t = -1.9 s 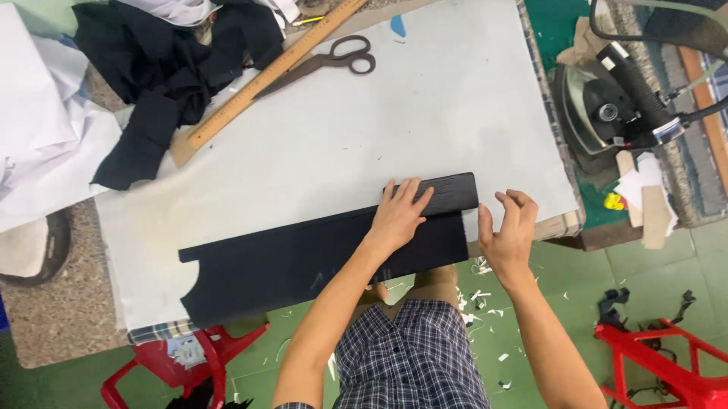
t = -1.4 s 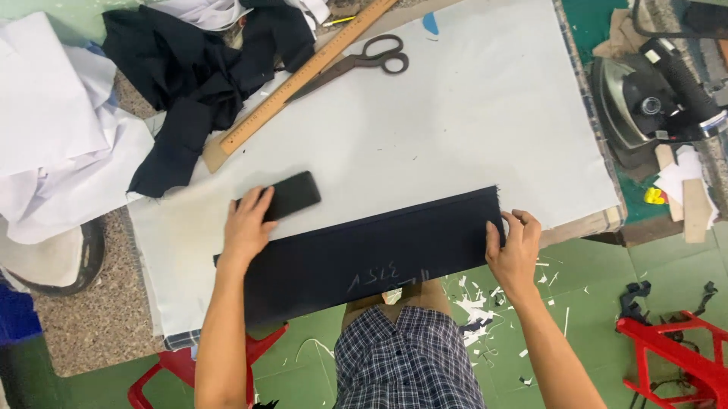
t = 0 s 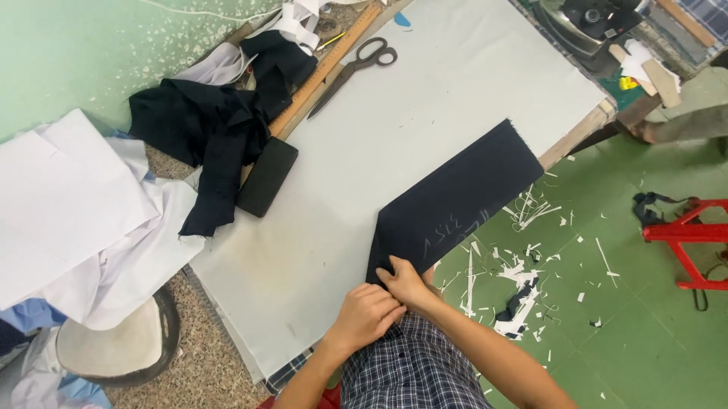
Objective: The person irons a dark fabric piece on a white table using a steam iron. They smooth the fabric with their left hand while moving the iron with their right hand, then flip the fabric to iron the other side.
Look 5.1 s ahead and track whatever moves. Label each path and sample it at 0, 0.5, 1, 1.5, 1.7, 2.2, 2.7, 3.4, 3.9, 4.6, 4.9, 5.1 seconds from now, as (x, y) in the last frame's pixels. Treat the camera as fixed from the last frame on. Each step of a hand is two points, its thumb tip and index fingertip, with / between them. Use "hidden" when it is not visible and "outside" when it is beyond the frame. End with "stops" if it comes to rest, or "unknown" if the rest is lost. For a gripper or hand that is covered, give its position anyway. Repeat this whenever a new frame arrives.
dark fabric piece with chalk writing: (449, 210) (518, 205) (489, 94) (374, 82) (383, 129) (393, 172) (396, 175) (394, 171) (393, 174) (384, 184) (388, 171) (388, 171)
left hand: (405, 309)/(398, 310) (491, 244)/(489, 231) (388, 198)/(382, 200) (235, 230)/(237, 228) (308, 270)/(301, 260) (349, 297)/(344, 286) (346, 291)/(343, 295) (348, 255)/(326, 252) (337, 242)/(313, 236) (337, 246)/(306, 240) (423, 208)/(391, 197) (473, 208)/(451, 183)
right hand: (378, 268)/(394, 274) (563, 215)/(554, 200) outside outside (529, 74)/(506, 74) (510, 150)/(499, 149) (506, 157)/(509, 154) (497, 143)/(496, 125) (471, 153)/(461, 136) (559, 45)/(558, 29) outside outside

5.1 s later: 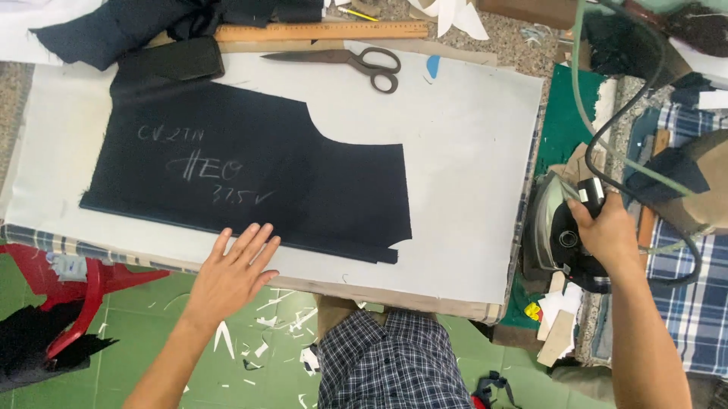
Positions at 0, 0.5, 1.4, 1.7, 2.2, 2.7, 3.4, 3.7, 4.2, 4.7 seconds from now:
dark fabric piece with chalk writing: (250, 174) (250, 174) (264, 176) (268, 178) (269, 181) stops
steam iron: (572, 233) (485, 198) (491, 188) stops
left hand: (278, 274)/(280, 236) (301, 238)/(288, 211) (378, 275)/(361, 241) (377, 277)/(361, 243) (343, 265)/(324, 234) (377, 280)/(361, 245) stops
right hand: (574, 202)/(599, 201) (471, 171)/(500, 155) (377, 254)/(384, 243) (376, 258)/(383, 254) (379, 255)/(382, 247) stops

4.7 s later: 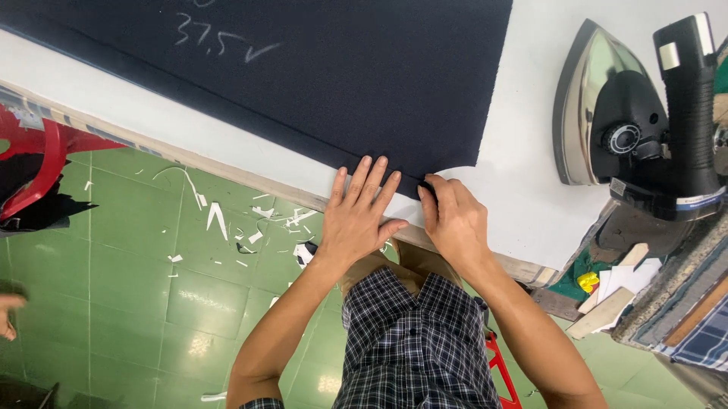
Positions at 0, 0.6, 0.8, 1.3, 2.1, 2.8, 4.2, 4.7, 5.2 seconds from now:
steam iron: (632, 119) (635, 133) (603, 200) (495, 234) (479, 230) (444, 213) (379, 201) (398, 191) (354, 170)
left hand: (412, 223)/(401, 172) (411, 221)/(399, 173) (410, 221)/(399, 173) (409, 223)/(400, 177) (372, 205)/(353, 154) (365, 204)/(349, 154) (274, 166)/(246, 113) (271, 165)/(243, 115) (263, 162)/(236, 108)
right hand: (423, 188)/(427, 178) (648, 115)/(677, 89) (620, 188)/(653, 160) (484, 247)/(499, 210) (464, 245)/(478, 206) (428, 225)/(441, 186) (369, 248)/(385, 202) (383, 221)/(391, 158) (325, 187)/(347, 145)

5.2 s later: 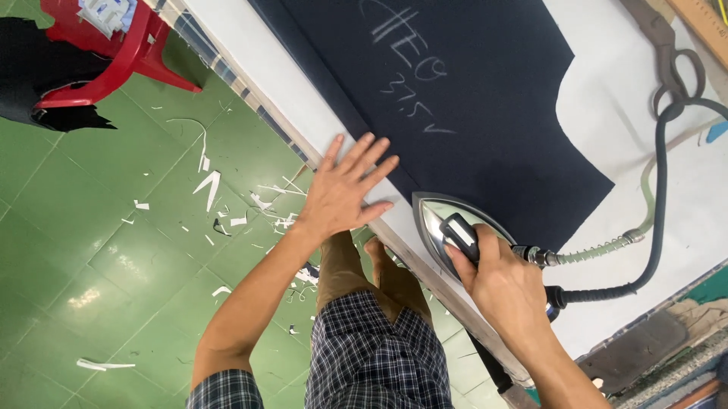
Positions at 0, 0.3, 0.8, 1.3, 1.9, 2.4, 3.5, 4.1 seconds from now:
black rectangular pressing block: hidden hidden hidden hidden outside outside (276, 237) (486, 303)
steam iron: (470, 248) (469, 251) (459, 240) (432, 203) (450, 202) (447, 209) (446, 216) (444, 225)
left hand: (396, 206)/(400, 157) (374, 179)/(375, 128) (372, 175)/(374, 126) (370, 176)/(374, 126) outside outside (219, 227)/(275, 202) (493, 324)/(519, 319)
right hand: (449, 252)/(481, 231) (451, 258)/(479, 229) (442, 254)/(471, 220) (407, 210)/(437, 181) (399, 212)/(433, 197) (394, 206)/(427, 198) (409, 209)/(428, 170) (407, 208)/(429, 178)

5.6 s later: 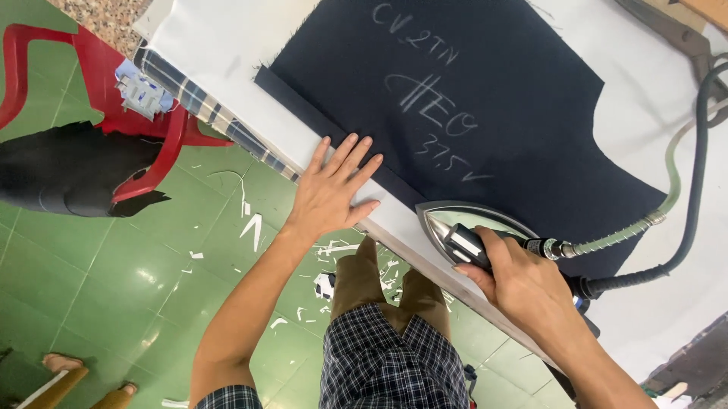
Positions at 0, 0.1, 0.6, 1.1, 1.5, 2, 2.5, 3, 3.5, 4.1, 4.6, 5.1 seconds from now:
steam iron: (489, 252) (488, 252) (468, 237) (458, 239) (461, 236) (433, 211) (429, 215) (427, 209) (405, 191) (383, 172) (373, 165) (375, 171)
left hand: (383, 202)/(384, 157) (382, 201)/(384, 157) (378, 197)/(382, 155) (349, 177)/(349, 135) (348, 173)/(348, 135) (350, 173)/(347, 133) (329, 160)/(326, 117) (328, 156)/(326, 114) (311, 143)/(305, 96) (307, 138)/(299, 95) (278, 115)/(278, 73) (276, 117)/(279, 75)
right hand: (463, 269)/(480, 228) (463, 269)/(481, 228) (445, 252)/(466, 214) (494, 286)/(487, 272) (446, 256)/(466, 212) (424, 223)/(440, 191) (446, 279)/(462, 237) (412, 225)/(434, 182) (383, 199)/(412, 167) (362, 188)/(391, 149) (349, 178)/(382, 141) (351, 169)/(368, 135)

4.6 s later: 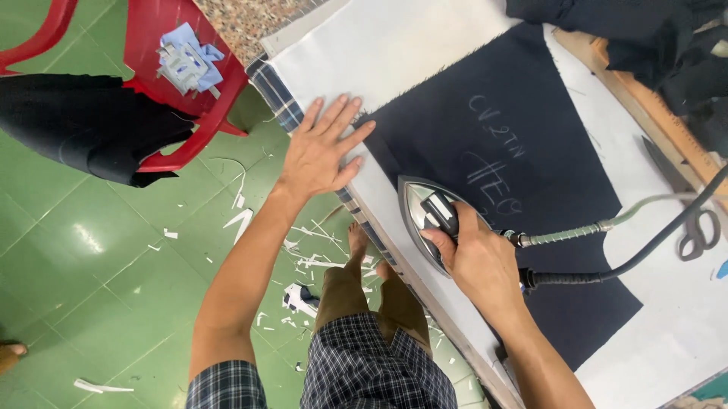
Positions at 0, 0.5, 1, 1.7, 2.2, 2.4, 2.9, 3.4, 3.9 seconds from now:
steam iron: (447, 229) (453, 237) (450, 234) (436, 204) (435, 199) (426, 186) (399, 144) (403, 163) (402, 170)
left hand: (365, 157)/(378, 123) (362, 157)/(378, 124) (362, 157)/(376, 125) (363, 148)/(374, 115) (363, 145)/(373, 112) (361, 146)/(374, 113) (351, 146)/(354, 101) (509, 338)/(502, 332) (529, 358)/(549, 348)
right hand: (425, 235)/(456, 210) (437, 232)/(452, 204) (433, 232)/(451, 203) (417, 208)/(441, 179) (414, 209)/(441, 179) (401, 192)/(431, 166) (367, 143)/(404, 125) (371, 138)/(404, 137) (371, 147)/(398, 131)

